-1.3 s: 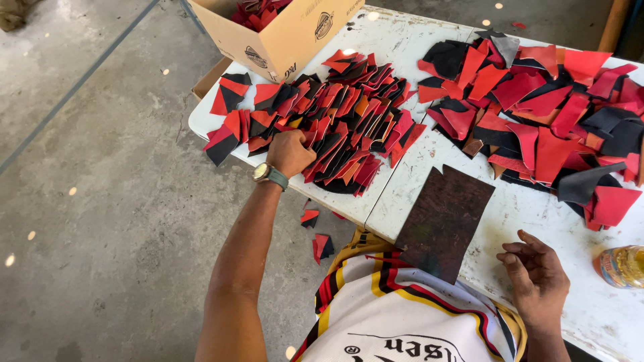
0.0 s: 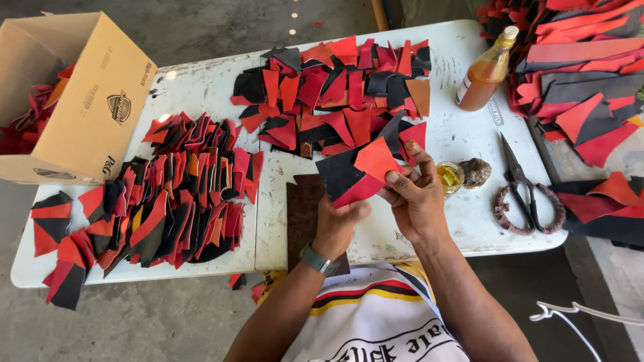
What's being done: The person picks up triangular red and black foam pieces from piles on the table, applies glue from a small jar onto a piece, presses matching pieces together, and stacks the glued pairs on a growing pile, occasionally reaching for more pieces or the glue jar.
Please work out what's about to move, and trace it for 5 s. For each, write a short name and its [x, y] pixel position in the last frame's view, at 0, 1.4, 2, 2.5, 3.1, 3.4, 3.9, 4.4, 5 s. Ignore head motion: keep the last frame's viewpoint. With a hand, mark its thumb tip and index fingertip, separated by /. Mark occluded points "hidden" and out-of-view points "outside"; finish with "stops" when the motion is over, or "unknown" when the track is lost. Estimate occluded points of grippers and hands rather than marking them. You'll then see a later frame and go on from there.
patchwork piece stack with orange-red tip: [360, 173] [376, 191] [363, 177] [376, 184] [371, 184] [368, 183] [367, 182] [360, 181] [360, 180]
left hand: [367, 209]/[357, 177] [380, 201]/[380, 195] [376, 190]/[372, 171] [388, 204]/[384, 173] [373, 193]/[380, 177] [366, 193]/[376, 180] [375, 196]/[377, 175] [365, 191]/[367, 184] [365, 191]/[370, 184]
right hand: [393, 176]/[408, 147] [435, 210]/[440, 182] [453, 202]/[462, 170] [416, 183]/[429, 151] [403, 196]/[418, 144] [403, 199]/[418, 149] [400, 199]/[415, 155] [413, 222]/[410, 189] [398, 219]/[403, 179]

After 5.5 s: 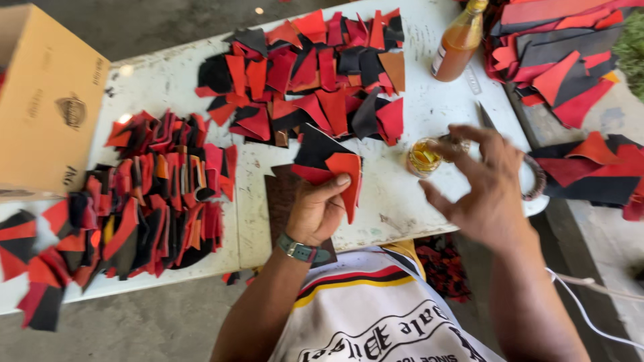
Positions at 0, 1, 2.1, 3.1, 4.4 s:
left hand: [343, 182]/[338, 161] [349, 170]/[337, 152] [337, 179]/[337, 165] [338, 181]/[344, 163] [326, 183]/[330, 173]
right hand: [423, 187]/[431, 146] [402, 184]/[420, 143] [423, 177]/[455, 133] [371, 230]/[364, 181] [440, 174]/[438, 156]

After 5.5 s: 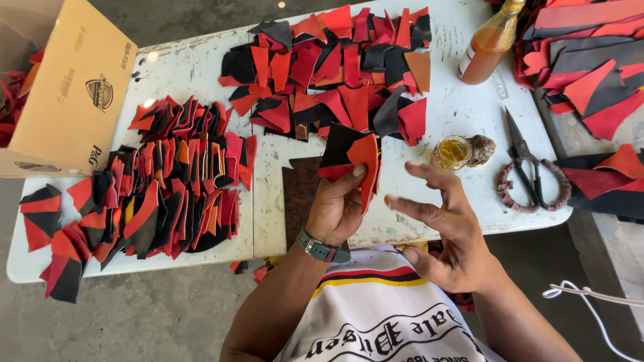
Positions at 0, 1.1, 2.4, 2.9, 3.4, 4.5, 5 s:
patchwork piece stack with orange-red tip: [352, 158] [343, 156] [356, 165] [353, 163] [349, 161] [328, 151] [333, 148]
left hand: [358, 168]/[367, 159] [350, 165]/[352, 152] [357, 176]/[368, 172] [357, 174]/[365, 168] [353, 175]/[358, 161] [343, 160]/[341, 149] [345, 158]/[348, 144]
right hand: [405, 256]/[391, 201] [372, 259]/[363, 219] [396, 198]/[400, 148] [385, 227]/[381, 186] [379, 225]/[379, 182] [384, 214]/[379, 177] [387, 231]/[370, 180]

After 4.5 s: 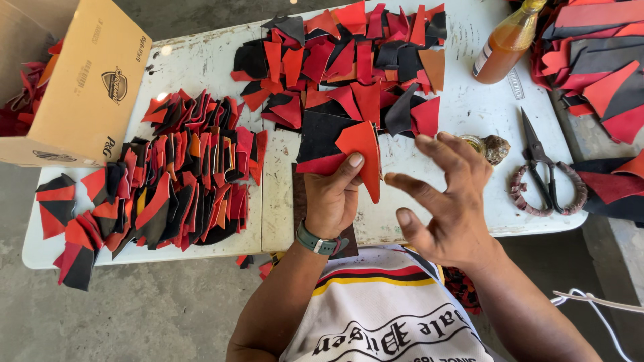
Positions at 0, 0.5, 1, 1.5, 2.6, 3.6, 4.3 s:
patchwork piece stack with orange-red tip: [340, 148] [345, 145] [305, 133] [293, 91] [298, 98] [300, 104] [300, 104]
left hand: [354, 158]/[353, 146] [356, 156]/[360, 141] [317, 140]/[314, 131] [305, 91]/[300, 91] [306, 96]/[257, 86] [247, 232]/[241, 226] [156, 222]/[143, 220]
right hand: [395, 213]/[391, 176] [398, 231]/[382, 179] [405, 240]/[399, 206] [426, 202]/[424, 181] [417, 202]/[418, 181] [411, 198]/[416, 176] [421, 195]/[430, 183]

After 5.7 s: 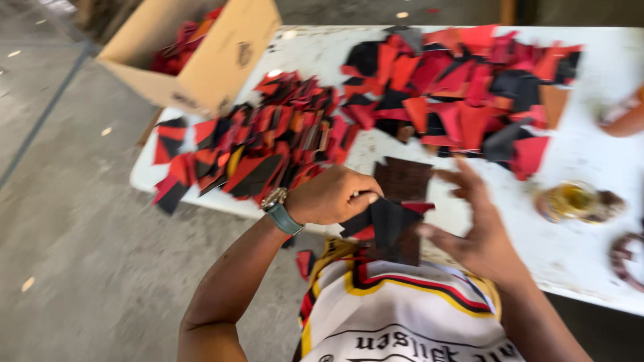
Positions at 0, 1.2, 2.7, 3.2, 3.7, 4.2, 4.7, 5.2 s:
patchwork piece stack with black tip: [387, 221] [429, 190] [492, 206] [492, 219] [460, 180] [458, 188] [461, 181] [464, 186]
left hand: [373, 197]/[377, 194] [401, 171]/[410, 182] [466, 222]/[471, 204] [466, 216]/[471, 211] [460, 191]/[468, 176] [456, 205]/[468, 192] stops
right hand: [425, 230]/[459, 164] [459, 198]/[487, 156] [486, 230]/[522, 177] [556, 231]/[570, 196] [568, 241]/[576, 204] [540, 263]/[543, 215] [500, 256]/[504, 210] [502, 241]/[524, 188]

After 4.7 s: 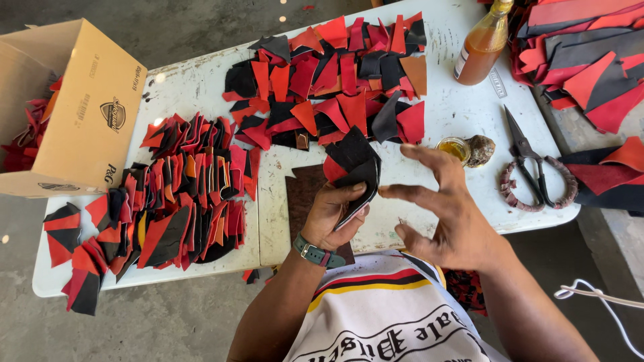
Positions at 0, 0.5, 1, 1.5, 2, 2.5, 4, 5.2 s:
patchwork piece stack with black tip: [353, 171] [355, 175] [353, 174] [350, 171] [338, 171] [343, 169] [331, 159] [313, 151]
left hand: [359, 187]/[361, 175] [356, 191]/[361, 175] [355, 186]/[364, 178] [356, 187]/[362, 178] [357, 190]/[349, 161] [354, 185]/[358, 166] [354, 187]/[347, 156] [345, 173]/[328, 150]
right hand: [401, 229]/[386, 188] [399, 215]/[393, 164] [388, 246]/[370, 202] [389, 239]/[380, 179] [396, 227]/[381, 187] [395, 242]/[373, 200] [376, 226]/[391, 152] [375, 223]/[369, 185]

